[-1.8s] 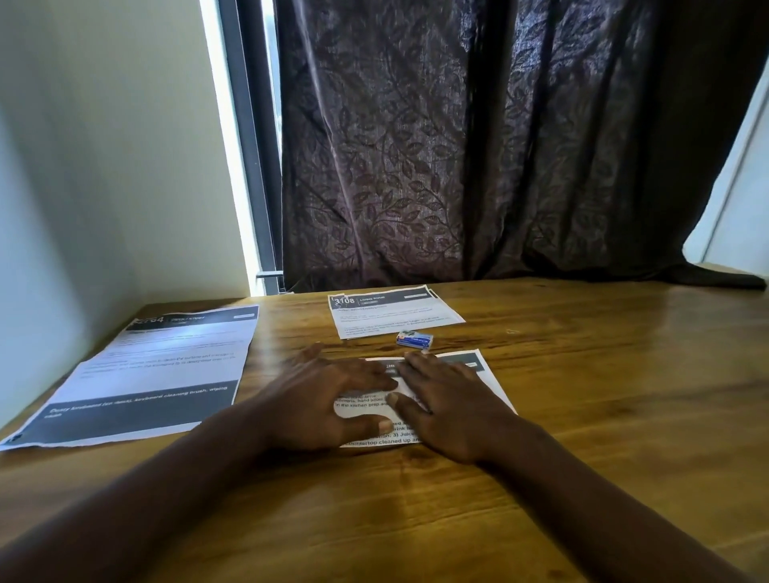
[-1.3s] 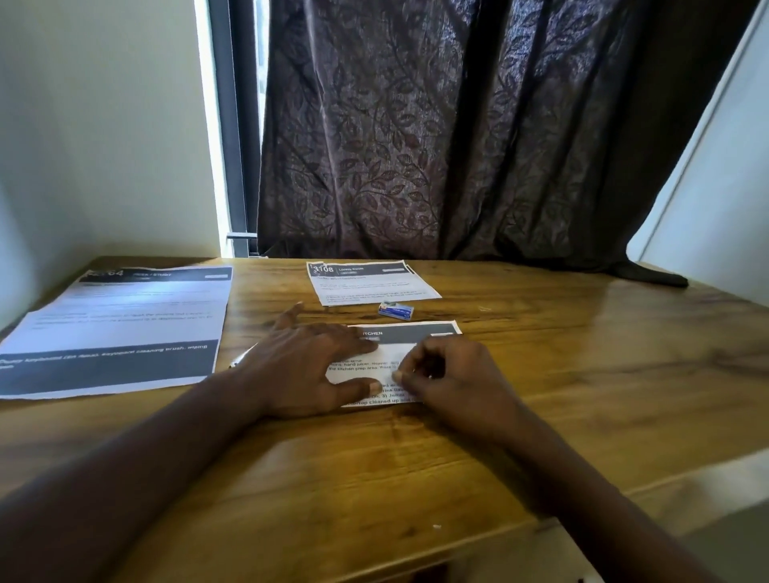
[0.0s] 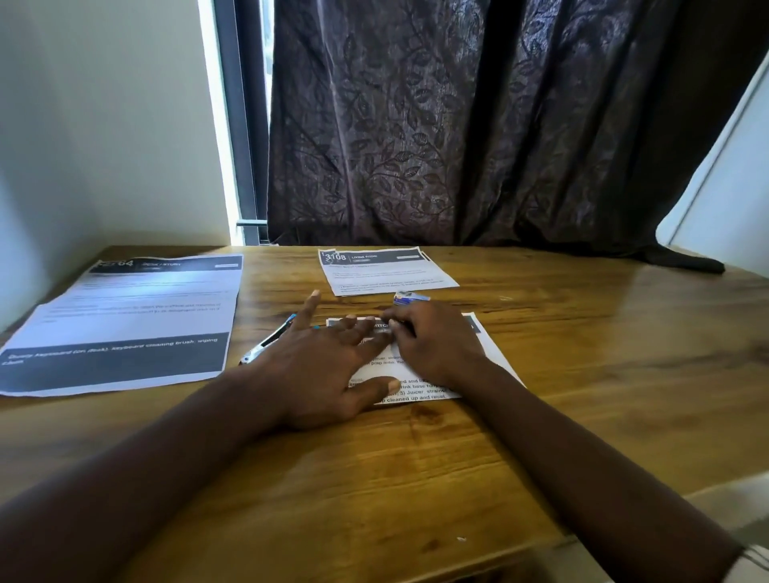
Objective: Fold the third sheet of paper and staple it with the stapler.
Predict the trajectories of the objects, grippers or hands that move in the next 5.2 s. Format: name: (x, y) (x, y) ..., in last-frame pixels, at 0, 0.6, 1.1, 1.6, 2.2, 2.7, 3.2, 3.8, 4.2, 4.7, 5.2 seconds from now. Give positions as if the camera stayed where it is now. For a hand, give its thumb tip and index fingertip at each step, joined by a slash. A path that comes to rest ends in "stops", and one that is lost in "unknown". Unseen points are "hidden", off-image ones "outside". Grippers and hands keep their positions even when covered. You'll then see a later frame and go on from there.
printed paper sheet numbered 2727: (415, 361) (404, 364) (407, 370) (412, 368) (412, 373) (415, 380) (416, 381) (420, 384) (423, 381) (432, 358) (373, 239)
metal stapler with blue tip: (272, 340) (272, 340) (269, 343) (308, 318) (310, 329) (314, 333) (314, 333) (317, 337) (305, 326) (300, 333) (295, 339)
left hand: (394, 383)/(394, 322) (346, 328)/(335, 292) (305, 345)/(284, 316) (325, 333)/(331, 305) (325, 345)/(332, 321) (332, 346)/(329, 325) (335, 339)/(334, 325) (337, 349)/(339, 327) (325, 333)/(318, 308) (374, 331)/(364, 336) (319, 242)/(319, 247)
right hand: (392, 319)/(380, 309) (356, 325)/(357, 305) (348, 342)/(372, 322) (364, 327)/(374, 312) (355, 317)/(357, 309) (353, 323)/(356, 321) (346, 321)/(351, 321) (341, 355)/(342, 321) (354, 323)/(356, 318) (386, 271)/(390, 274) (455, 274)/(473, 258)

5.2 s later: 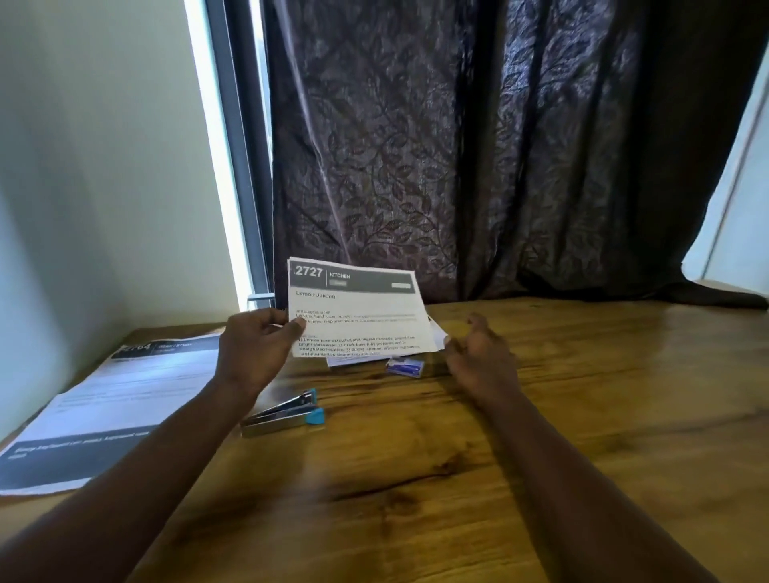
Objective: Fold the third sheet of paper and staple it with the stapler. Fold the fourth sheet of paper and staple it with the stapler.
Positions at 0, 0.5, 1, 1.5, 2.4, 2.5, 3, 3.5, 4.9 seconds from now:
printed paper sheet numbered 2727: (358, 310) (373, 338) (374, 337) (373, 333) (382, 334) stops
printed paper sheet numbered 2764: (120, 406) (120, 406) (120, 406) (120, 406) (120, 406) (120, 406) (173, 408) (196, 412) (222, 273)
metal stapler with blue tip: (284, 415) (284, 415) (284, 415) (284, 415) (284, 415) (284, 415) (284, 415) (299, 418) (334, 398)
left hand: (302, 319)/(304, 323) (338, 341)/(326, 342) (340, 362)/(320, 334) (332, 356)/(317, 341) (213, 364)/(192, 348) (191, 366)/(164, 352) (196, 387)/(167, 367) (200, 389)/(163, 353) (163, 278)/(157, 237)
right hand: (447, 337)/(467, 317) (426, 352)/(440, 320) (424, 356)/(440, 315) (423, 355)/(434, 318) (302, 403)/(300, 370) (297, 411)/(298, 378) (305, 405)/(301, 388) (304, 415)/(298, 387) (353, 316)/(331, 346)

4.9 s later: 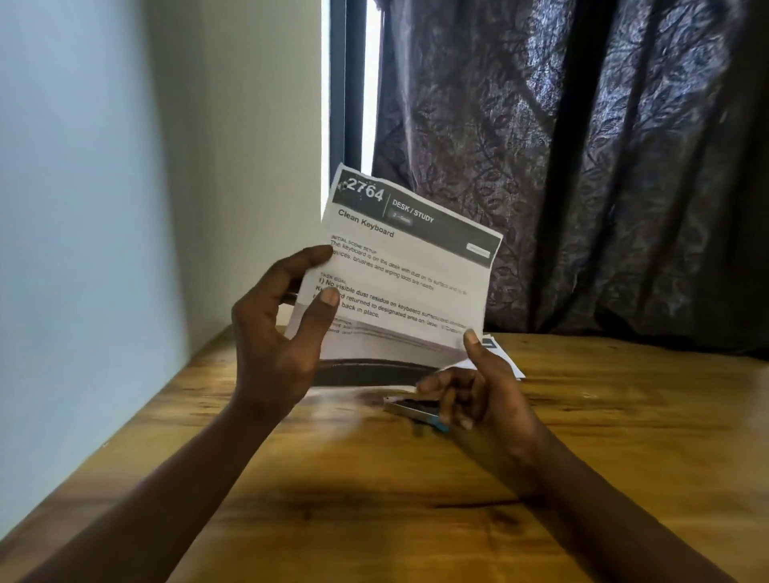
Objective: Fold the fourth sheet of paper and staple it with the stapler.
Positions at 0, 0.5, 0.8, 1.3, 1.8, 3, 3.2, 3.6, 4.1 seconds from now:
printed paper sheet numbered 2764: (396, 288) (386, 349) (341, 404) (319, 436) (289, 431) (298, 422) (292, 422) (291, 420) (302, 422)
left hand: (327, 286)/(323, 251) (321, 318)/(303, 296) (309, 355)/(282, 340) (299, 406)/(294, 377) (293, 396)/(287, 368) (293, 432)/(259, 450) (240, 419)/(198, 443) (244, 416)/(212, 435) (314, 419)/(285, 438)
right hand: (466, 336)/(431, 362) (444, 382)/(447, 354) (396, 428)/(417, 349) (361, 426)/(356, 385) (321, 431)/(315, 398) (320, 430)/(325, 396) stops

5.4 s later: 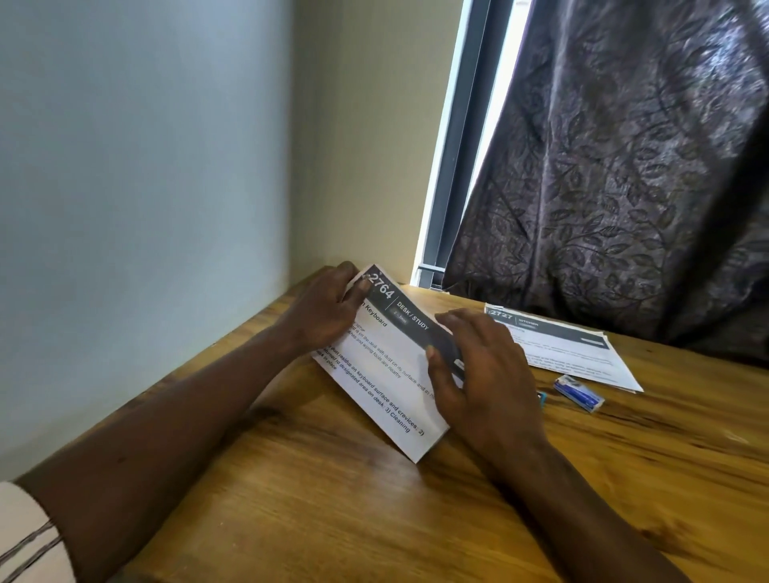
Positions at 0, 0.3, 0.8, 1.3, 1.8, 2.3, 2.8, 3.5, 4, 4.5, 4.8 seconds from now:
printed paper sheet numbered 2764: (394, 361) (398, 363) (415, 429) (499, 499) (500, 503) (475, 467) (466, 466) (467, 474) (464, 467) (454, 484) (453, 483)
metal stapler with blue tip: (540, 397) (540, 397) (516, 384) (497, 374) (481, 365) (420, 343) (436, 344) (433, 350) (434, 340) (432, 349) (421, 315)
left hand: (366, 277)/(358, 292) (380, 276)/(370, 265) (413, 328)/(412, 312) (465, 359)/(481, 344) (472, 368)/(494, 365) (414, 345)/(418, 336) (436, 343)/(434, 344) (440, 347)/(427, 352) (440, 344)/(431, 342) (446, 349)/(430, 353) (425, 318)/(427, 318)
right hand: (426, 350)/(436, 317) (432, 345)/(455, 304) (443, 345)/(426, 359) (481, 413)/(473, 406) (484, 415)/(479, 410) (479, 359)/(470, 360) (464, 370)/(468, 359) (474, 365)/(473, 356) (464, 356)/(457, 357) (453, 369)/(450, 368) (461, 366)/(455, 355)

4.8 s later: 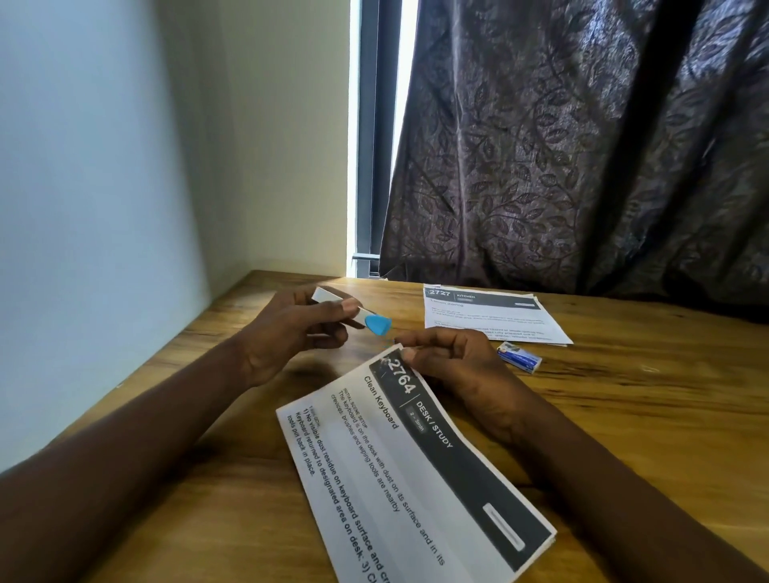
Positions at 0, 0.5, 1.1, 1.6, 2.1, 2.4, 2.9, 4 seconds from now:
printed paper sheet numbered 2764: (411, 475) (414, 475) (436, 387) (484, 260) (502, 302) (497, 312) (490, 309) (522, 309)
metal stapler with blue tip: (352, 310) (347, 352) (347, 361) (347, 361) (347, 361) (347, 361) (347, 361) (473, 327)
small blue staple box: (519, 357) (519, 357) (519, 357) (519, 357) (519, 357) (519, 357) (519, 357) (572, 366)
left hand: (356, 313)/(362, 310) (355, 359)/(355, 347) (385, 322)/(379, 322) (418, 271)/(428, 263) (460, 316)/(445, 276) (476, 336)/(441, 284) (452, 329)/(432, 299) (478, 339)/(444, 351)
right hand: (403, 354)/(395, 344) (407, 357)/(404, 339) (477, 279)/(455, 290) (551, 308)/(561, 284) (565, 332)/(559, 305) (552, 346)/(550, 315) (543, 334)/(547, 327) (551, 360)/(587, 362)

